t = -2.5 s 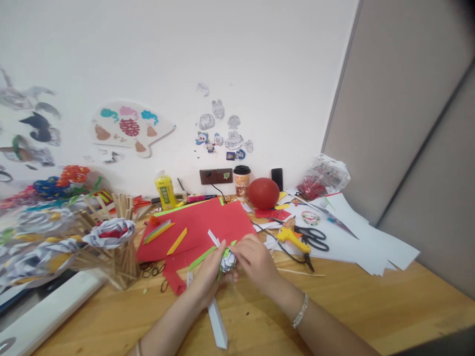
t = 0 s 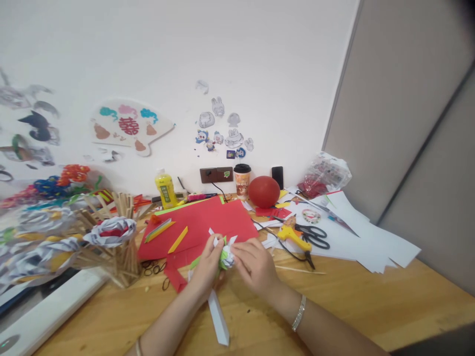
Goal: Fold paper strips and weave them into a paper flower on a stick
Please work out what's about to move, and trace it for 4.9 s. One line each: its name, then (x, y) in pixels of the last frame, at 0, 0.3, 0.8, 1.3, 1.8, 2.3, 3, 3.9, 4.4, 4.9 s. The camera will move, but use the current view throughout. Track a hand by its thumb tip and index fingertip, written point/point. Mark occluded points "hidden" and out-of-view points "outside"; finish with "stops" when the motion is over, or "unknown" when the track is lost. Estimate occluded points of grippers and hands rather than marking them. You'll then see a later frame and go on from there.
green and white woven paper flower: (226, 257) (221, 255) (227, 266) (231, 256) (236, 257) (233, 251) (229, 256) (235, 267) (237, 281) (235, 283)
left hand: (227, 241)/(226, 245) (222, 236)/(228, 246) (229, 255)/(231, 252) (231, 248)/(230, 237) (229, 246)/(227, 246) (227, 249)/(221, 250) (224, 249)/(219, 249) (234, 249)/(230, 251) (238, 264)/(233, 261) (237, 265)/(231, 264)
right hand: (237, 259)/(227, 253) (246, 241)/(241, 239) (234, 248)/(234, 252) (237, 247)/(237, 245) (242, 240)/(239, 239) (240, 245)/(239, 242) (237, 255)/(235, 244) (235, 251)/(235, 249) (235, 262)/(237, 260) (235, 265)/(239, 262)

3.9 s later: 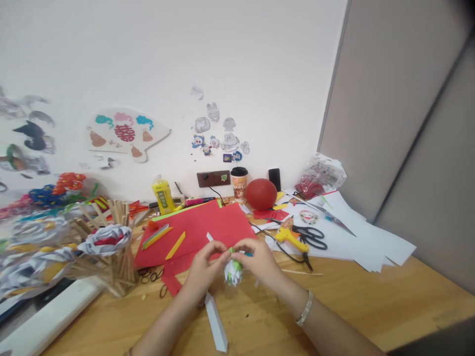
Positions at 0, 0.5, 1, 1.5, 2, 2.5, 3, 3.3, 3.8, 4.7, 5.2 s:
green and white woven paper flower: (232, 271) (234, 285) (233, 287) (236, 285) (237, 286) (233, 265) (231, 263) (223, 259) (219, 258) (216, 255) (234, 261)
left hand: (231, 254)/(227, 255) (236, 268)/(231, 265) (235, 269)/(229, 269) (233, 274)/(230, 268) (230, 275)/(229, 273) (227, 249)/(236, 257) (228, 249)/(244, 275) (223, 244)/(228, 249) (217, 247)/(224, 242) (206, 243)/(225, 247) (229, 250)/(243, 257)
right hand: (232, 255)/(232, 253) (232, 267)/(234, 264) (232, 270)/(236, 266) (235, 269)/(236, 265) (237, 270)/(234, 270) (239, 250)/(235, 254) (238, 249)/(231, 250) (233, 258)/(222, 249) (227, 268)/(221, 244) (238, 275)/(226, 257) (236, 249)/(234, 246)

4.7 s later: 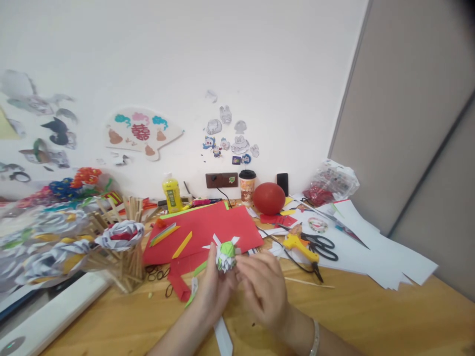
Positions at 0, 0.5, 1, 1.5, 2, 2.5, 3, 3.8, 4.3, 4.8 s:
green and white woven paper flower: (226, 257) (242, 265) (241, 273) (244, 291) (244, 292) (242, 290) (243, 264) (237, 270) (238, 268) (232, 262)
left hand: (215, 244)/(234, 250) (237, 253)/(250, 262) (241, 259)/(240, 260) (244, 273)/(238, 273) (243, 273)/(236, 276) (241, 272)/(239, 276) (236, 253)/(233, 259) (234, 249)/(241, 260) (238, 250)/(240, 265) unknown
right hand: (247, 280)/(236, 261) (245, 253)/(243, 250) (242, 259)/(241, 259) (241, 275)/(244, 272) (243, 276)/(244, 272) (245, 274)/(243, 274) (250, 254)/(248, 258) (242, 259)/(238, 261) (244, 260)/(241, 263) (240, 275)/(232, 262)

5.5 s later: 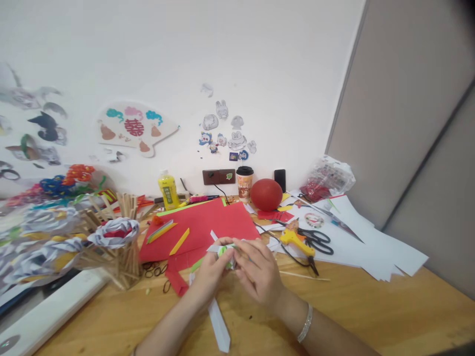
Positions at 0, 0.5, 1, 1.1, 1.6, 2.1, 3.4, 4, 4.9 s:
green and white woven paper flower: (228, 257) (234, 261) (237, 269) (238, 268) (242, 285) (245, 285) (240, 262) (239, 262) (232, 265)
left hand: (235, 248)/(234, 243) (237, 265)/(240, 246) (238, 257)/(243, 253) (238, 256)/(241, 255) (241, 266)/(236, 268) (241, 270)/(235, 272) (232, 246)/(248, 259) (238, 250)/(246, 263) (231, 251)/(232, 255)
right hand: (241, 271)/(231, 253) (235, 261)/(232, 256) (240, 255)/(239, 252) (240, 255)/(241, 252) (237, 269)/(240, 263) (239, 270)/(245, 267) (248, 249)/(240, 250) (245, 250)/(241, 252) (241, 265)/(230, 261)

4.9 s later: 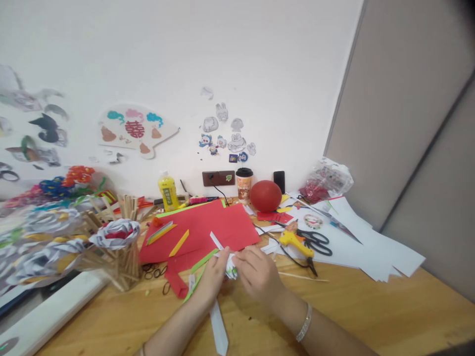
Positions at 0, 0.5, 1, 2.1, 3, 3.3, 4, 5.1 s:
green and white woven paper flower: (232, 266) (230, 266) (235, 272) (235, 287) (236, 279) (234, 262) (227, 262) (231, 273)
left hand: (230, 252)/(232, 256) (230, 251)/(234, 257) (229, 251)/(231, 254) (237, 270)/(231, 271) (232, 265)/(233, 266) (230, 245)/(238, 252) (227, 245)/(233, 255) (233, 253)/(236, 257)
right hand: (241, 266)/(229, 262) (238, 276)/(227, 265) (236, 260)/(228, 255) (236, 272)/(241, 268) (240, 264)/(235, 260) (242, 253)/(240, 253) (234, 267)/(225, 259) (233, 266)/(231, 262)

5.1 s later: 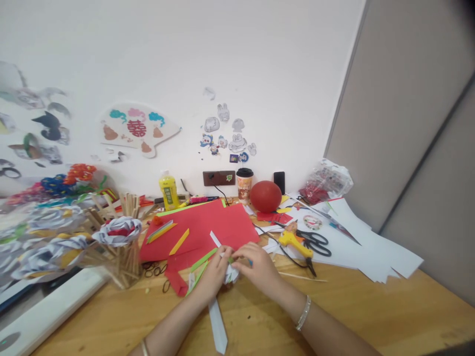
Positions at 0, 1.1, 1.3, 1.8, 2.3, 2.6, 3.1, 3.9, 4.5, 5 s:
green and white woven paper flower: (231, 272) (236, 271) (238, 272) (239, 273) (239, 271) (238, 271) (239, 273) (240, 268) (238, 278) (237, 282)
left hand: (233, 252)/(235, 257) (238, 259)/(242, 265) (242, 260)/(244, 266) (243, 260)/(246, 268) (241, 263)/(247, 265) (240, 259)/(247, 264) (242, 265)/(243, 264) (242, 263)/(239, 254) (239, 262)/(235, 265) (236, 266)/(234, 270)
right hand: (233, 265)/(231, 261) (238, 256)/(236, 255) (240, 257)/(240, 255) (242, 261)/(242, 261) (240, 257)/(242, 260) (241, 257)/(241, 259) (240, 257)/(241, 259) (239, 256)/(238, 255) (237, 263)/(242, 262) (236, 267)/(243, 265)

